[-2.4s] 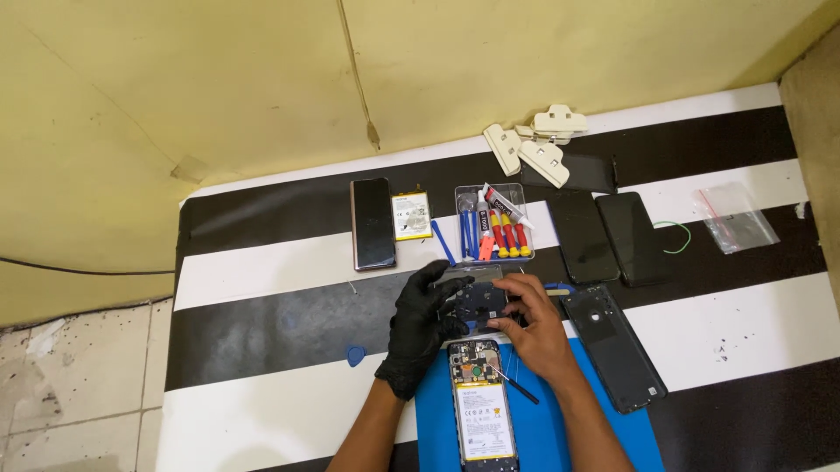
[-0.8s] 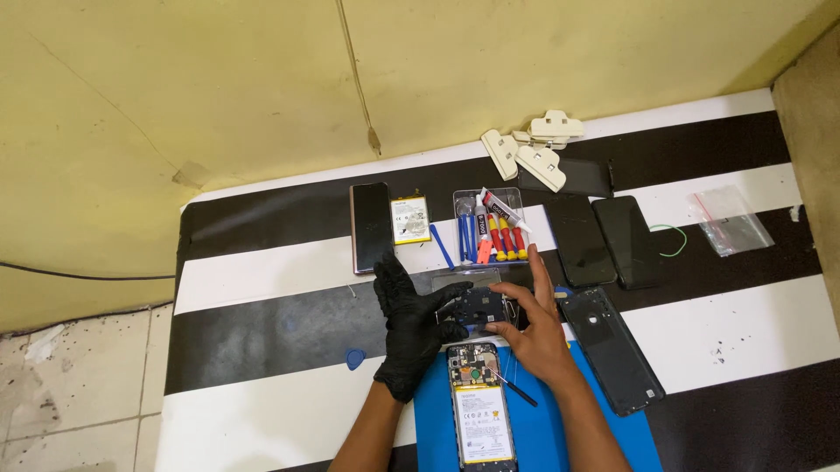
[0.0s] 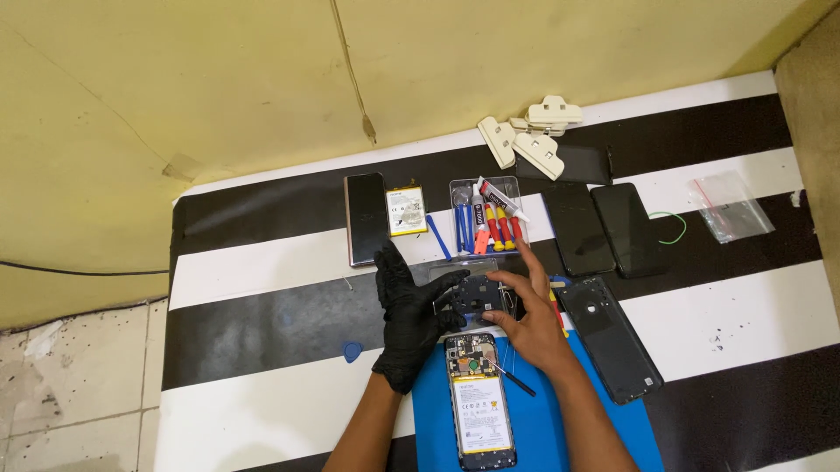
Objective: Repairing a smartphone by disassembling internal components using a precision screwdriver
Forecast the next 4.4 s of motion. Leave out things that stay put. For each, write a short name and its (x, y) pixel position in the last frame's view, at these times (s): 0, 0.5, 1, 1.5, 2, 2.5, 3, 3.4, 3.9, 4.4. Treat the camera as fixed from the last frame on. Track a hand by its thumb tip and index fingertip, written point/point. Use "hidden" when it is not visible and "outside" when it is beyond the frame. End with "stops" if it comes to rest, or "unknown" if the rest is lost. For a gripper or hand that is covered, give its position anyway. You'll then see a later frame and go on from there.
black plastic motherboard cover: (478, 296) (478, 296) (550, 269) (571, 386) hidden hidden hidden (570, 381) stops
small black precision screwdriver: (514, 380) (514, 380) (514, 380) (514, 380) (514, 380) (514, 380) (514, 380) (529, 394) (530, 380) hidden
metal tweezers: (509, 341) (509, 341) (509, 341) (509, 341) (509, 341) (513, 337) (532, 372) (534, 396) (565, 379) (533, 345)
left hand: (389, 318)/(384, 299) (437, 296)/(438, 279) (442, 300)/(450, 288) (424, 298)/(441, 287) (424, 300)/(436, 284) (424, 304)/(439, 288) (421, 303)/(438, 286) (425, 301)/(439, 287) stops
right hand: (485, 315)/(488, 277) (483, 316)/(487, 276) (549, 292)/(570, 255) (582, 413)/(597, 365) (531, 392)/(526, 373) (503, 345)/(527, 352) (532, 392)/(537, 377) (521, 397)/(523, 387) (561, 391)/(549, 375) (516, 354)/(519, 349)

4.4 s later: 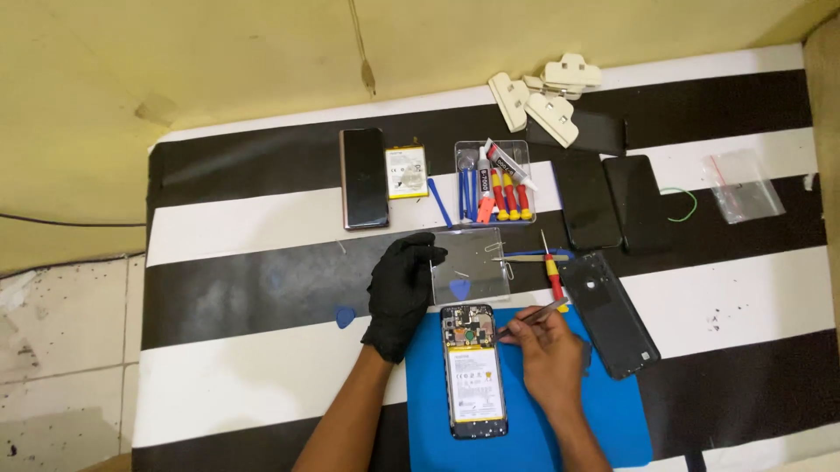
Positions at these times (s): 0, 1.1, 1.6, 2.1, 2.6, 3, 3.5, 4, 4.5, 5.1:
metal tweezers: (534, 315) (534, 317) (530, 314) (528, 313) (526, 309) (531, 312) (530, 313) (532, 313) (559, 312) (567, 319)
green fingerprint sensor with flex cable: (470, 334) (470, 334) (470, 334) (470, 334) (470, 334) (470, 334) (470, 334) (475, 328) (502, 330) (514, 338)
left hand: (425, 262)/(441, 251) (425, 263)/(441, 251) (424, 267)/(442, 251) (430, 260)/(426, 226) (425, 263)/(432, 233) stops
right hand: (514, 323)/(517, 317) (512, 325)/(518, 318) (508, 323)/(514, 316) (508, 318)/(512, 312) (505, 318)/(509, 311) (514, 317)/(516, 310) (509, 318)/(513, 313) (510, 318)/(515, 316) (536, 315)/(538, 311) (546, 322)/(552, 318)

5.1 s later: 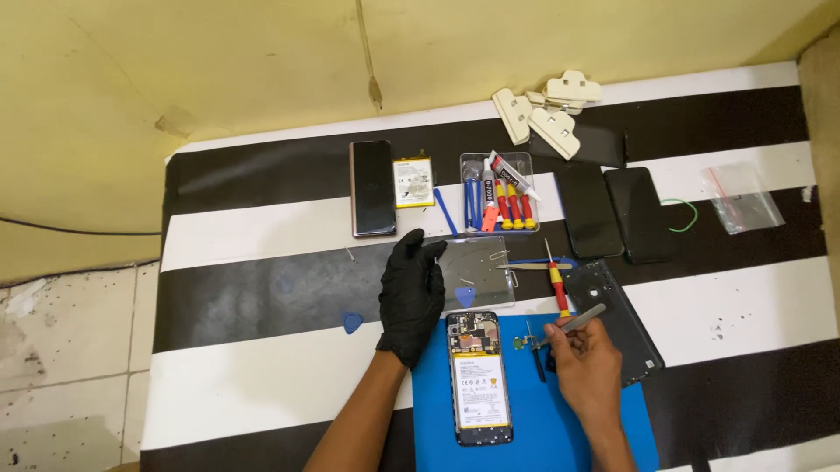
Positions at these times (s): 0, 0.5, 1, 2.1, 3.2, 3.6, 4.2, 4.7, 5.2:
metal tweezers: (571, 325) (589, 338) (564, 332) (555, 305) (553, 306) (552, 306) (549, 308) (547, 308) (567, 322)
right hand: (550, 329)/(556, 325) (566, 340)/(574, 336) (543, 340)/(550, 332) (538, 309)/(540, 302) (536, 307)/(538, 303) (536, 309)/(538, 304) (532, 312)/(533, 307) (530, 315)/(532, 306) (544, 324)/(548, 317)

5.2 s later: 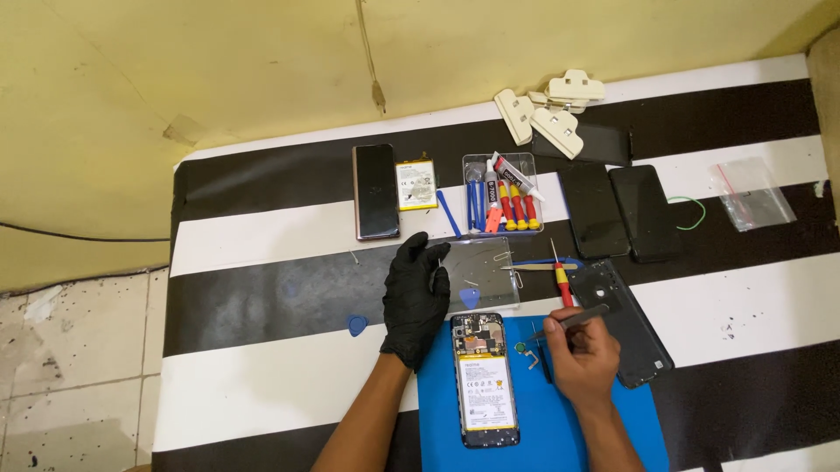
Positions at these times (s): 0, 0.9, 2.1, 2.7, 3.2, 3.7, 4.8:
metal tweezers: (572, 321) (534, 325) stops
left hand: (437, 274)/(441, 245) (441, 273)/(443, 242) (468, 336)/(460, 262) (468, 329)/(459, 261) (468, 343)/(460, 262) (464, 330)/(458, 261) (465, 327)/(460, 261)
right hand: (549, 324)/(553, 317) (516, 337)/(516, 330) stops

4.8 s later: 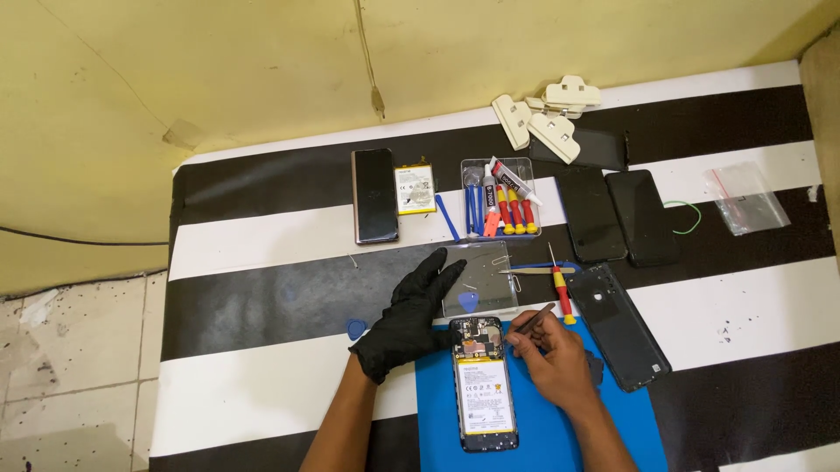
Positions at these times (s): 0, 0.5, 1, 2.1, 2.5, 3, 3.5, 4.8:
left hand: (463, 329)/(458, 264) (458, 318)/(455, 259) (456, 306)/(456, 259) (493, 346)/(473, 262) stops

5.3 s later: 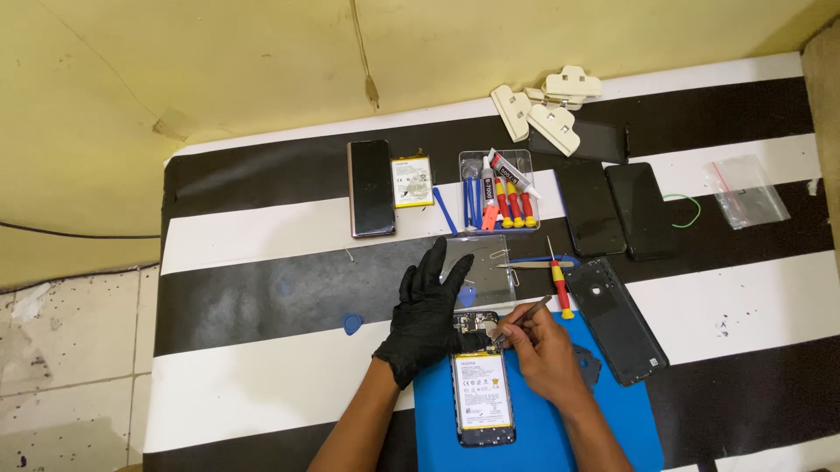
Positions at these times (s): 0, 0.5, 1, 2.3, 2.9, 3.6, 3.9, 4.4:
left hand: (491, 339)/(469, 258) (490, 340)/(468, 258) (490, 337)/(470, 259) (488, 340)/(471, 258) (465, 305)/(459, 255) stops

